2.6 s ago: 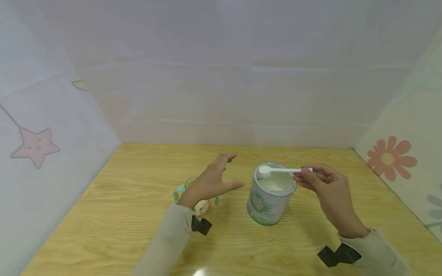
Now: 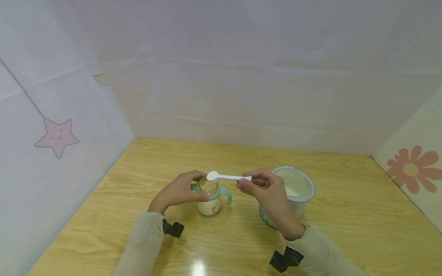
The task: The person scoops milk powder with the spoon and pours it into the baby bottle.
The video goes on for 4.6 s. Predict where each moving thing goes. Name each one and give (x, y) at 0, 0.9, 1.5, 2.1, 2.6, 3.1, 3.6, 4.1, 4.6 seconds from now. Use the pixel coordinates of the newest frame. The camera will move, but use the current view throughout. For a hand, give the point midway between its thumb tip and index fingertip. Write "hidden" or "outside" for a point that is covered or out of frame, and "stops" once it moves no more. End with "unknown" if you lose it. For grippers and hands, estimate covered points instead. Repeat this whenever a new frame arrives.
white plastic measuring spoon: (229, 177) (223, 182) (220, 186) (219, 190) (218, 190) (215, 190) (218, 190) (224, 188) (242, 185)
left hand: (213, 188) (214, 188) (215, 188) (215, 189) (216, 190) (214, 191) (215, 188) (219, 185) (227, 182)
right hand: (245, 179) (236, 188) (232, 194) (230, 196) (230, 200) (229, 202) (233, 202) (237, 199) (259, 199)

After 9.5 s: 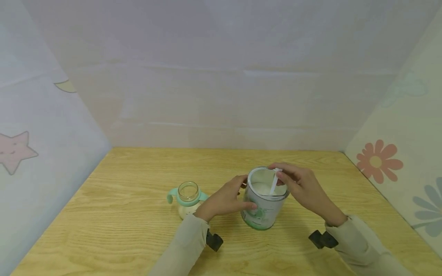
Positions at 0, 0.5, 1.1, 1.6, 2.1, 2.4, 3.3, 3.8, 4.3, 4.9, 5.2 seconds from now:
white plastic measuring spoon: (274, 185) (276, 185) (278, 178) (281, 175) (285, 177) (285, 181) (283, 176) (275, 173) (265, 173) (246, 173) (235, 176)
left hand: (260, 191) (261, 192) (261, 193) (261, 193) (261, 193) (261, 193) (253, 186) (242, 177) (230, 174) (212, 177) (204, 181)
right hand: (278, 171) (279, 170) (284, 160) (290, 156) (300, 163) (302, 168) (305, 171) (298, 171) (287, 173) (267, 173) (255, 177)

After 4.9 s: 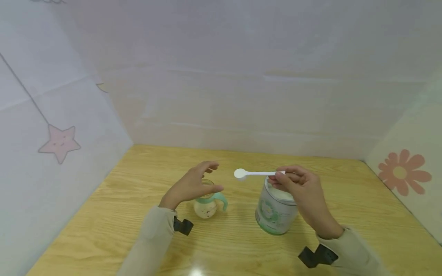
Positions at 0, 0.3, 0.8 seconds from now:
white plastic measuring spoon: (260, 173) (249, 176) (235, 176)
left hand: (226, 176) (219, 180) (212, 186)
right hand: (281, 174) (269, 177) (255, 178)

